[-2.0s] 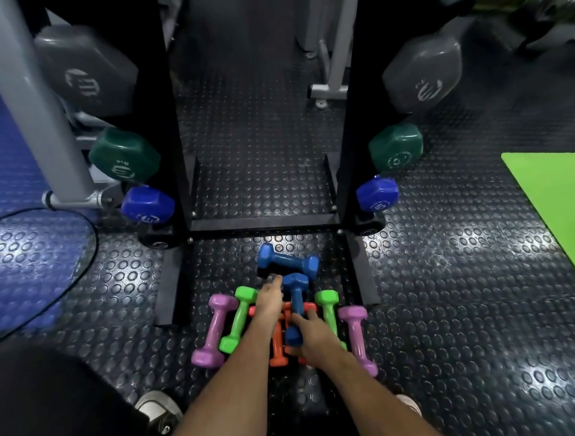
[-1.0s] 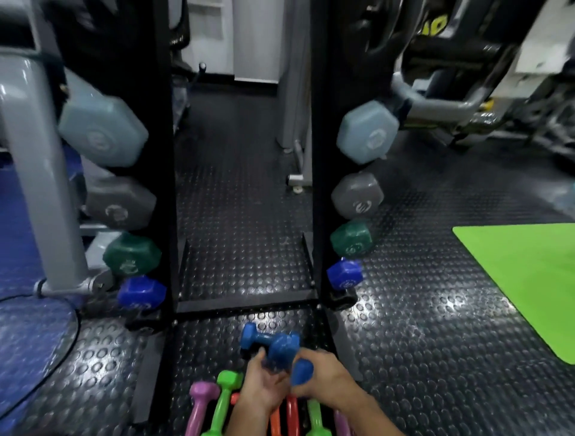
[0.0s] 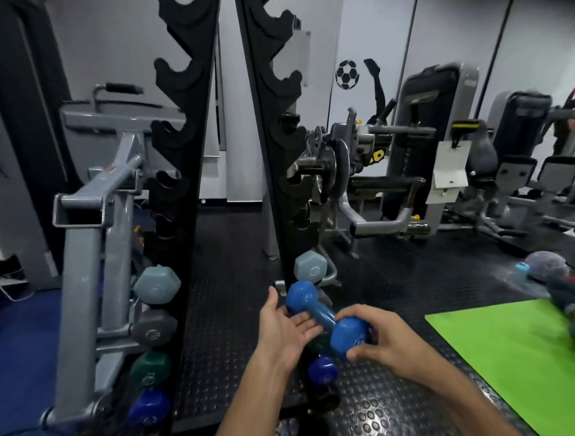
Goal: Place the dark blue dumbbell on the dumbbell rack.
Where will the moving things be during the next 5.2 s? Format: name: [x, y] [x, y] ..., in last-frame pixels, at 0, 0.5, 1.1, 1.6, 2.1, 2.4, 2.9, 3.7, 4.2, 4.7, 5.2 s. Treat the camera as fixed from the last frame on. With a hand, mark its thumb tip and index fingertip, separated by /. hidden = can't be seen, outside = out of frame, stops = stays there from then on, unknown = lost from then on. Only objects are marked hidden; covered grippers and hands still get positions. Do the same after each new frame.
dark blue dumbbell: [323, 316] [348, 249] [321, 207] [312, 213] [304, 220] stops
dark blue dumbbell: outside outside outside outside outside outside outside outside outside outside [251, 423]
left hand: [276, 286]/[301, 303] [295, 230]/[302, 238] [268, 211]/[279, 213] [266, 211]/[277, 214] [265, 213]/[277, 214] [262, 215]/[276, 216] [271, 233]/[274, 228] [247, 402]/[230, 399] outside outside [244, 431]/[238, 435]
right hand: [344, 356]/[337, 320] [345, 268]/[353, 249] [315, 217]/[323, 203] [304, 219]/[311, 202] [300, 230]/[309, 205] [294, 239]/[308, 205] [293, 255]/[310, 215] [260, 422]/[271, 403] outside/[284, 434] outside [269, 423]/[276, 409]

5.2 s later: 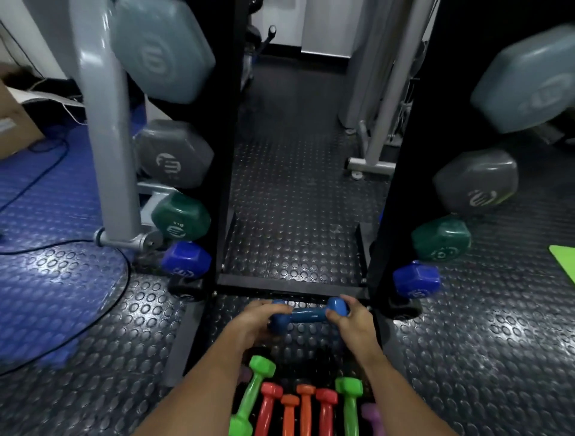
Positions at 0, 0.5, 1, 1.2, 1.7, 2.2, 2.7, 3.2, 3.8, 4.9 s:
dark blue dumbbell: [308, 315] [286, 299] [171, 163] outside hidden outside outside outside outside outside
left hand: [295, 314]/[287, 313] [269, 305]/[267, 306] [145, 203]/[191, 210] outside/[114, 137] outside outside outside outside outside [287, 26]/outside
right hand: [326, 313]/[336, 301] [311, 278]/[318, 259] [253, 131]/[262, 110] outside outside outside outside outside outside [299, 84]/[347, 35]

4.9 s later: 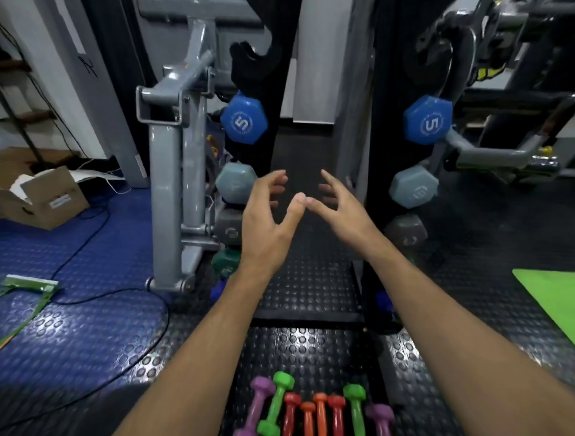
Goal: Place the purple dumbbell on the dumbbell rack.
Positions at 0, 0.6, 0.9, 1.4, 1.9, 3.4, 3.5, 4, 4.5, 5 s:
purple dumbbell: [381, 421] [381, 421] [381, 421] [381, 421] [383, 425] [390, 399] [387, 389] [396, 332] [454, 309] outside
left hand: [302, 195]/[284, 172] [332, 322]/[310, 314] [337, 355]/[322, 352] [344, 357]/[332, 364] [346, 368]/[347, 382] [364, 405]/outside [364, 400]/[377, 418] [353, 326]/[358, 330] [389, 274]/[389, 278] [428, 128]/[438, 144]
right hand: [304, 199]/[323, 170] [339, 329]/[348, 314] [364, 383]/[368, 380] [366, 409]/[379, 407] [363, 417]/[377, 409] [381, 401]/[385, 383] [386, 389]/[388, 370] [403, 341]/[394, 313] [453, 325]/[448, 297] [501, 231]/[527, 195]

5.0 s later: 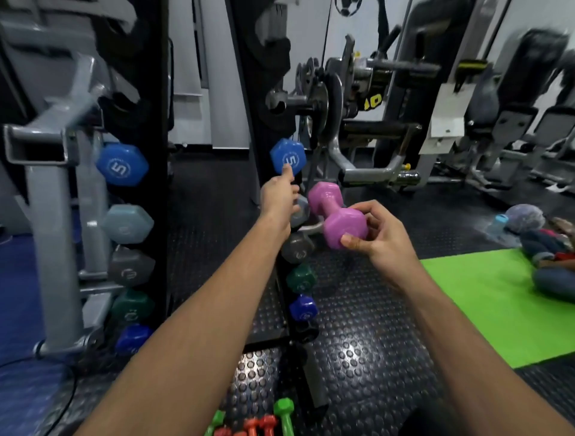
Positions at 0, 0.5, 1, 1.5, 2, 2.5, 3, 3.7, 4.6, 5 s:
purple dumbbell: [336, 214] [339, 154] [313, 92] [293, 99] [289, 98] [284, 101] [287, 101] [286, 99] [292, 103] [292, 103]
left hand: [287, 167]/[298, 179] [251, 113]/[248, 122] [243, 94]/[258, 111] [248, 90]/[263, 109] [245, 89]/[259, 108] [244, 103]/[264, 116] [246, 98]/[256, 108] [244, 104]/[257, 110] [222, 264]/[215, 262] [189, 362]/[190, 369]
right hand: [336, 243]/[347, 215] [334, 177]/[346, 149] [311, 115]/[319, 86] [289, 112]/[290, 77] [289, 107]/[291, 78] [279, 121]/[290, 72] [273, 121]/[289, 79] [266, 112]/[291, 73] [239, 289]/[253, 266] [214, 379]/[228, 359]

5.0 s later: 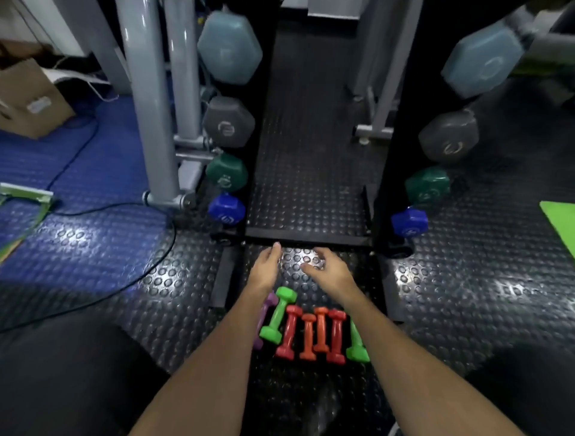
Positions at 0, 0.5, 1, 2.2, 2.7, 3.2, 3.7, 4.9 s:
purple dumbbell: [265, 315] [255, 317] [250, 306] hidden hidden outside outside outside
left hand: [278, 243]/[276, 250] [244, 309]/[244, 326] [242, 321]/[243, 322] outside outside outside outside outside
right hand: [301, 266]/[314, 251] [257, 298]/[266, 291] [252, 292]/[257, 289] outside outside outside outside outside

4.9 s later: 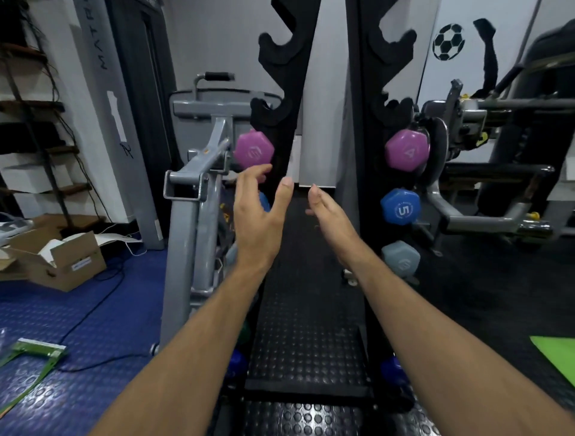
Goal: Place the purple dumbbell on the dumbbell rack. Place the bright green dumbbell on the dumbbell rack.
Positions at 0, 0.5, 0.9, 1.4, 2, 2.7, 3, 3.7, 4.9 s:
bright green dumbbell: outside outside outside outside outside [381, 322] [425, 227] [433, 71] [407, 88]
left hand: [286, 178]/[271, 168] [322, 330]/[312, 326] [329, 422]/[321, 434] outside outside [365, 319]/[360, 317] [407, 214]/[390, 214] [378, 77]/[367, 97] [361, 123]/[355, 129]
right hand: [308, 185]/[310, 184] [328, 312]/[333, 310] outside outside outside [400, 342]/[392, 317] [446, 257]/[442, 227] [419, 97]/[437, 63] [376, 145]/[387, 117]

